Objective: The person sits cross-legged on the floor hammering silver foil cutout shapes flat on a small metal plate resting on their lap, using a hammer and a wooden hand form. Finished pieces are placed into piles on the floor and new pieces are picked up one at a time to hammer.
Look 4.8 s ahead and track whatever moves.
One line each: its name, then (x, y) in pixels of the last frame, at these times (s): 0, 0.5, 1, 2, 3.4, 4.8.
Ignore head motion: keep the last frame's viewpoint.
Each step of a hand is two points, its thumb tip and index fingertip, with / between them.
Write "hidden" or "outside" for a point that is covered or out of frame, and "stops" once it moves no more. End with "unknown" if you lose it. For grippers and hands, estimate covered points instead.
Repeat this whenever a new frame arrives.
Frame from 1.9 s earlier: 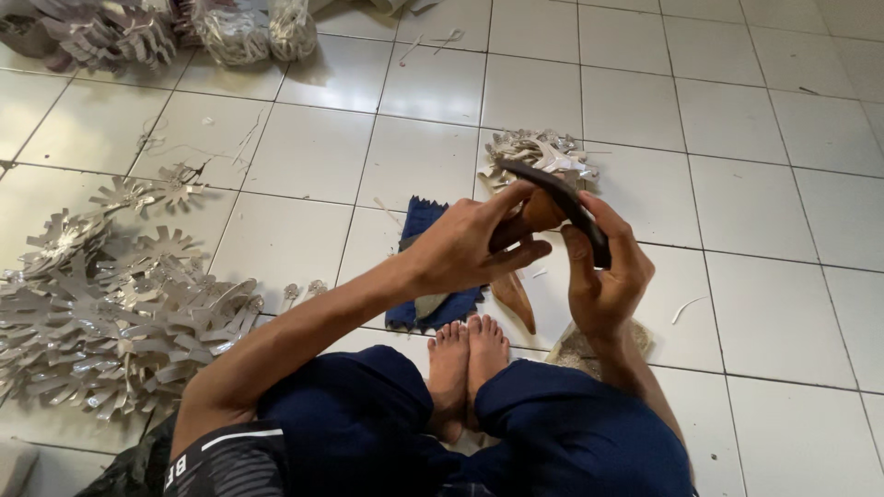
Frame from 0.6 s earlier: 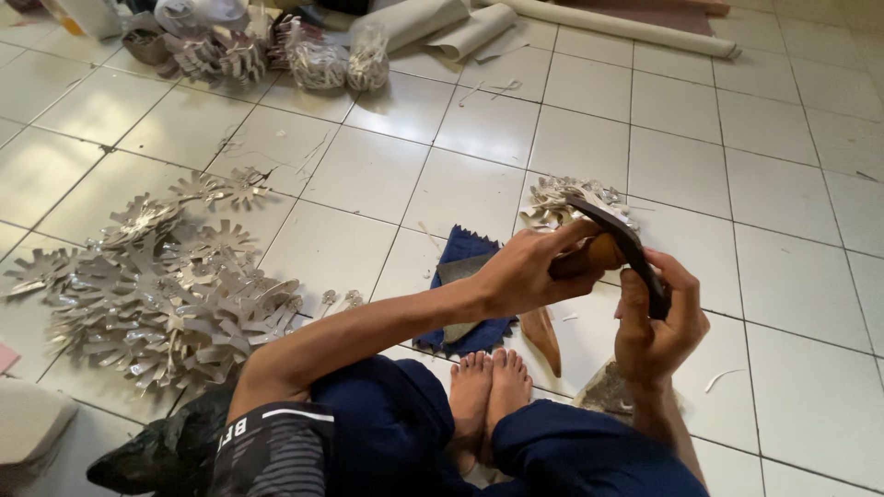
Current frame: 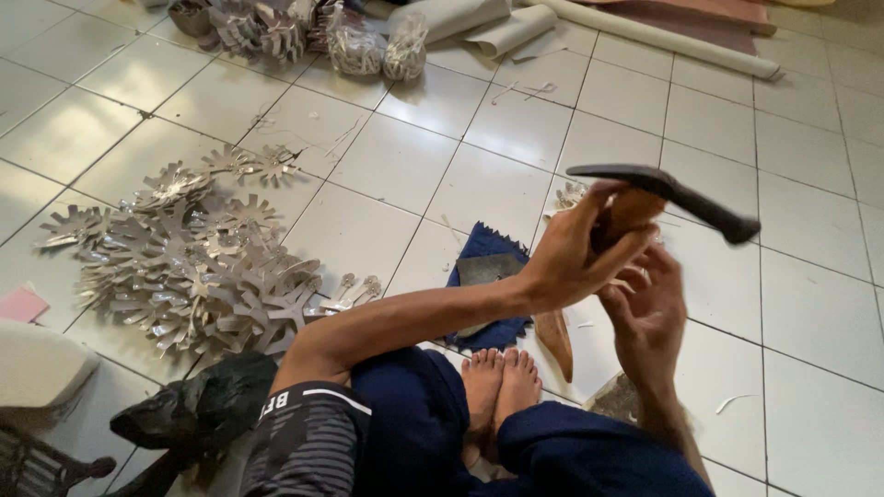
hammer with wooden handle: (635, 204) (669, 252) (698, 250) (487, 340) (596, 336) (543, 319)
wooden shoe last: (555, 341) (555, 341) (555, 341) (555, 341) (574, 315) (612, 337)
left hand: (649, 236)/(639, 179) (557, 265)/(568, 228) (364, 250)/(370, 240) (462, 320)/(462, 314) (553, 316)/(539, 309) (464, 330)/(448, 311)
right hand: (602, 288)/(638, 239) (652, 279)/(639, 280) (676, 283)/(675, 284) (480, 365)/(484, 365) (570, 327)/(577, 330) (528, 322)/(534, 331)

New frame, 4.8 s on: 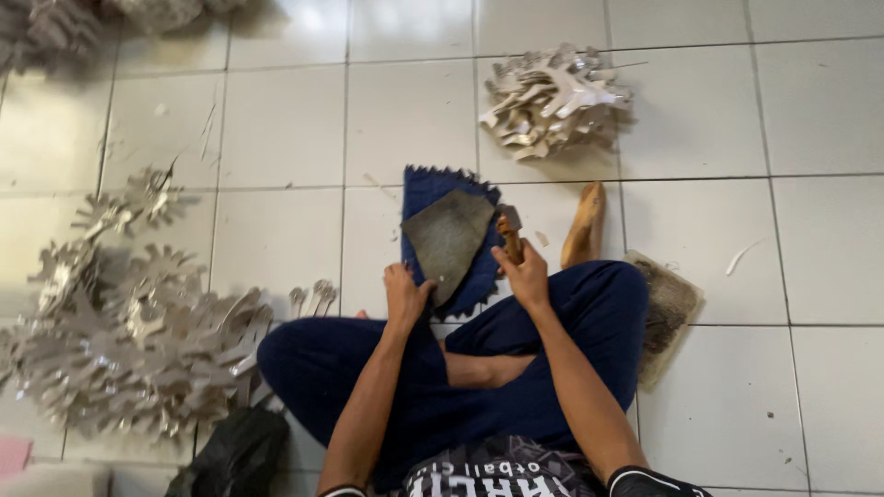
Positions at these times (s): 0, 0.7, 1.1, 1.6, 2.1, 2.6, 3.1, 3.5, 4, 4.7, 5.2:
hammer with wooden handle: (510, 237) (447, 267) (449, 259) (455, 257) (454, 257) (492, 254) (462, 265) (461, 269) (461, 262) (467, 266) (470, 266)
flat grey plate: (447, 240) (452, 231) (452, 231) (452, 231) (452, 231) (447, 236) (434, 224) (440, 229) (432, 222) stops
blue cloth with zigzag edge: (449, 242) (449, 242) (449, 242) (449, 242) (449, 242) (449, 242) (436, 229) (440, 231) (433, 228) stops
small metal punch: hidden hidden hidden hidden hidden hidden hidden hidden (382, 263) (398, 268) (401, 272)
compact stack of silver cutouts: (552, 104) (552, 104) (563, 99) (709, 147) stops
left hand: (434, 279)/(409, 267) (424, 259)/(415, 269) (425, 246)/(420, 257) (433, 247)/(427, 257) (443, 260)/(436, 264) (450, 291)/(425, 264) (404, 261)/(391, 254) (424, 279)/(405, 269) (396, 255)/(387, 256) (421, 260)/(402, 250) (432, 264)/(416, 279)
right hand: (495, 249)/(506, 252) (458, 267)/(469, 241) (486, 141)/(496, 92) (624, 170)/(649, 138) (459, 289)/(461, 255) (470, 242)/(472, 242) (442, 273)/(445, 262) (450, 276)/(457, 258) (447, 275)/(445, 244) (461, 275)/(459, 267) (472, 265)/(457, 275)

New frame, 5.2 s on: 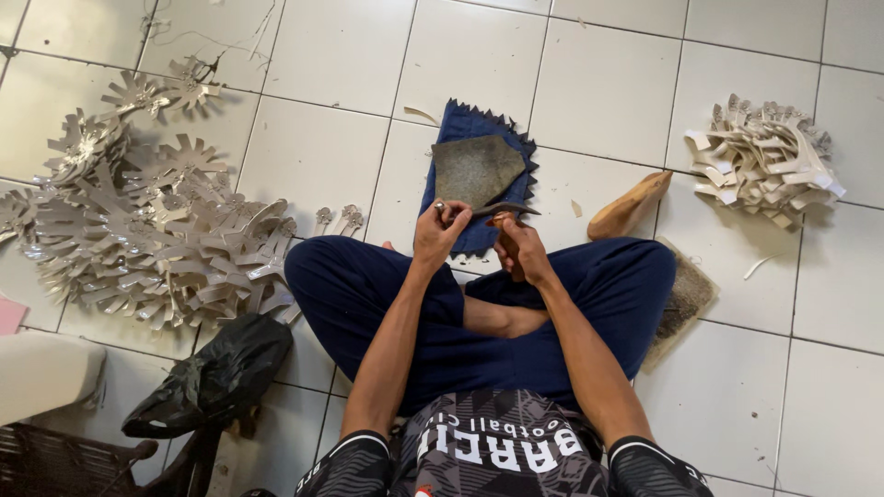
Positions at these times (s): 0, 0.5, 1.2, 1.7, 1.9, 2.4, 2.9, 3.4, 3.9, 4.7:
hammer with wooden handle: (504, 221) (496, 229) (477, 208) (458, 205) (455, 213) (433, 228) (453, 260) (446, 248) (439, 221) (423, 240)
wooden shoe last: (628, 207) (628, 207) (628, 207) (628, 207) (627, 201) (562, 221) (493, 261) (506, 250) (596, 194) (597, 197)
small metal punch: (441, 208) (462, 225) (445, 211) (432, 216) (426, 219) (409, 226) (432, 235) (433, 233) hidden hidden
left hand: (467, 211)/(448, 223) (474, 222)/(477, 206) (464, 206)/(454, 210) (462, 215)/(452, 215) (470, 226)/(461, 220) (441, 242)/(418, 231) (452, 275)/(441, 246) (454, 271)/(457, 255) (460, 224)/(448, 231) (289, 273)/(236, 282)
right hand: (508, 220)/(488, 228) (496, 231)/(485, 222) (480, 246)/(481, 214) (588, 185)/(650, 161) (597, 197)/(671, 171) (558, 244)/(560, 228) (510, 303)/(514, 232) (511, 290)/(515, 234) (577, 184)/(613, 181) (422, 263)/(421, 272)

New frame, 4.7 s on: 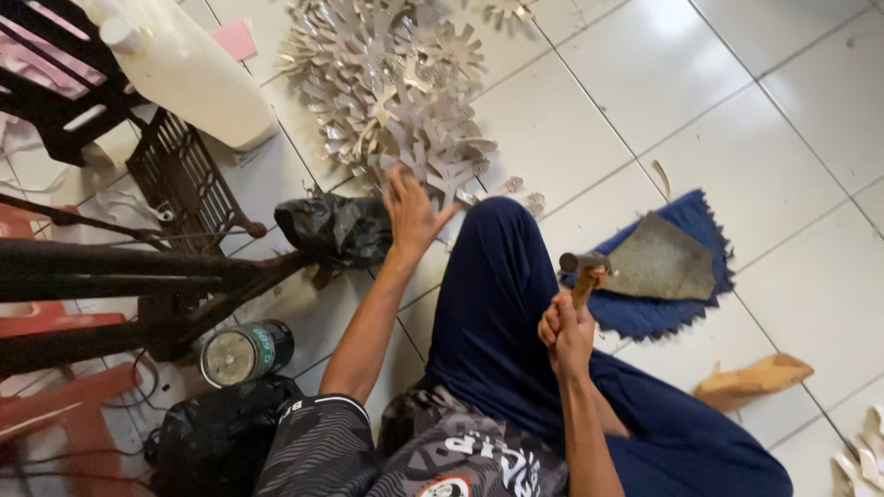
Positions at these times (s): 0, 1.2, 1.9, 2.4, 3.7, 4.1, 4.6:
hammer with wooden handle: (584, 280) (556, 176) (655, 196) (705, 330) (601, 191) (619, 193) (639, 302)
loose bunch of silver cutouts: (428, 145) (470, 149) (536, 153) (534, 148) stops
silver three-pronged cutout: hidden hidden hidden hidden hidden (603, 220) (657, 283)
left hand: (459, 207)/(421, 178) (452, 128)/(410, 104) (517, 134)/(489, 113) (606, 186)/(625, 161) (566, 157)/(571, 147) (563, 148)/(563, 146) (609, 216)/(609, 210)
right hand: (566, 296)/(556, 300) (541, 186)/(535, 188) (631, 202)/(630, 203) (680, 325)/(669, 326) (577, 202)/(593, 210) (594, 207)/(606, 213) (627, 318)/(645, 317)

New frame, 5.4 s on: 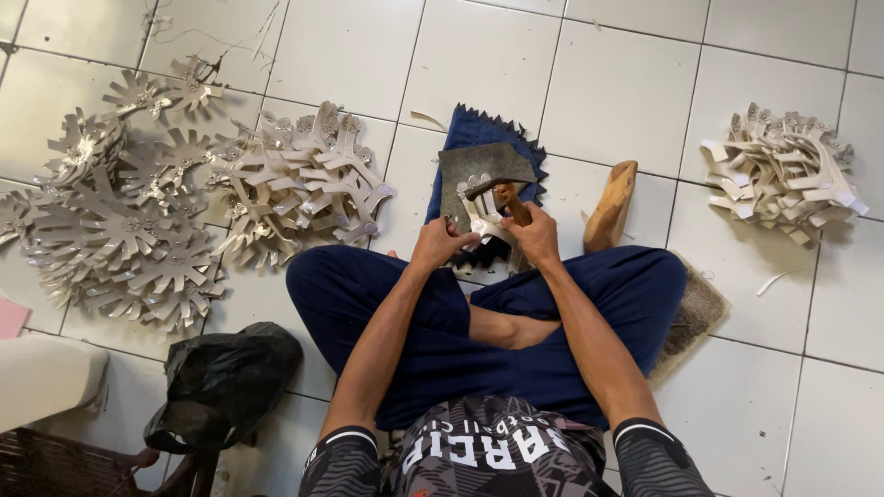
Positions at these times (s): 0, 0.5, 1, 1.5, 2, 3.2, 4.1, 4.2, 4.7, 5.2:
hammer with wooden handle: (508, 197) (537, 187) (520, 200) (529, 215) (516, 215) (539, 196) (552, 189) (551, 191) (549, 177) (539, 194)
small metal punch: (450, 225) (449, 224) (428, 198) (454, 177) (460, 193) (470, 182) (468, 178) (480, 177) (489, 184) (487, 183)
silver three-pronged cutout: (481, 214) (487, 218) (484, 218) (484, 218) (482, 223) (487, 226) stops
left hand: (477, 237)/(449, 238) (465, 231)/(452, 230) (439, 203)/(435, 199) (459, 185)/(460, 175) (460, 198)/(462, 188) (472, 188)/(474, 184) (472, 187)/(474, 181) (482, 186)/(485, 180) (483, 193)/(493, 183) (488, 190)/(492, 183)
right hand: (500, 218)/(509, 209) (517, 201)/(525, 211) (510, 221)/(513, 226) (521, 238)/(524, 221) (510, 236)/(516, 218) (534, 226)/(544, 207) (547, 223)/(563, 203) (544, 221)/(558, 202) (547, 218)/(561, 201) (530, 221)/(545, 222)

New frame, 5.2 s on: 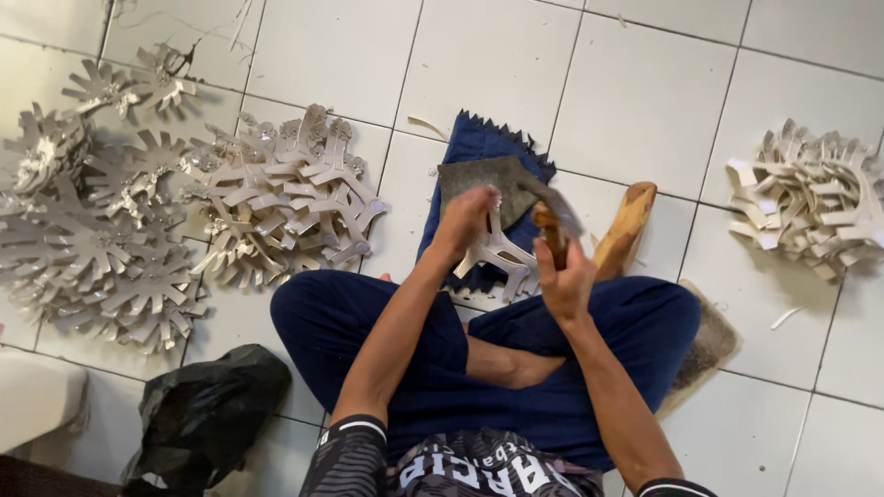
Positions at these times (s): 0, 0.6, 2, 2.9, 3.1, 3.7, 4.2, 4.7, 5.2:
hammer with wooden handle: (548, 221) (511, 237) (493, 259) (530, 246) (530, 246) (530, 246) (530, 246) (530, 246) (573, 225)
small metal punch: (490, 193) (452, 226) hidden hidden hidden (339, 160) (442, 228) hidden hidden
silver three-pronged cutout: (496, 246) (485, 225) (589, 137) stops
silver three-pronged cutout: hidden hidden (331, 162) (331, 162) (331, 164) (446, 161) (477, 237) (478, 245) (489, 254)
silver pronged cutout: hidden hidden hidden hidden hidden (390, 172) (324, 173) stops
left hand: (491, 201)/(496, 193) (481, 243)/(471, 239) (304, 187)/(294, 179) (327, 187)/(327, 180) (333, 181)/(329, 182) (357, 172)/(350, 180) (448, 236)/(439, 239) (451, 241)/(445, 233) (477, 232)/(479, 220)
right hand: (537, 241)/(553, 241) (498, 257)/(520, 229) (507, 272)/(519, 254) (357, 197)/(372, 167) (357, 202)/(365, 186) (462, 201)/(460, 194) (506, 261)/(511, 245) (519, 243)/(528, 237) (558, 225)/(565, 221)

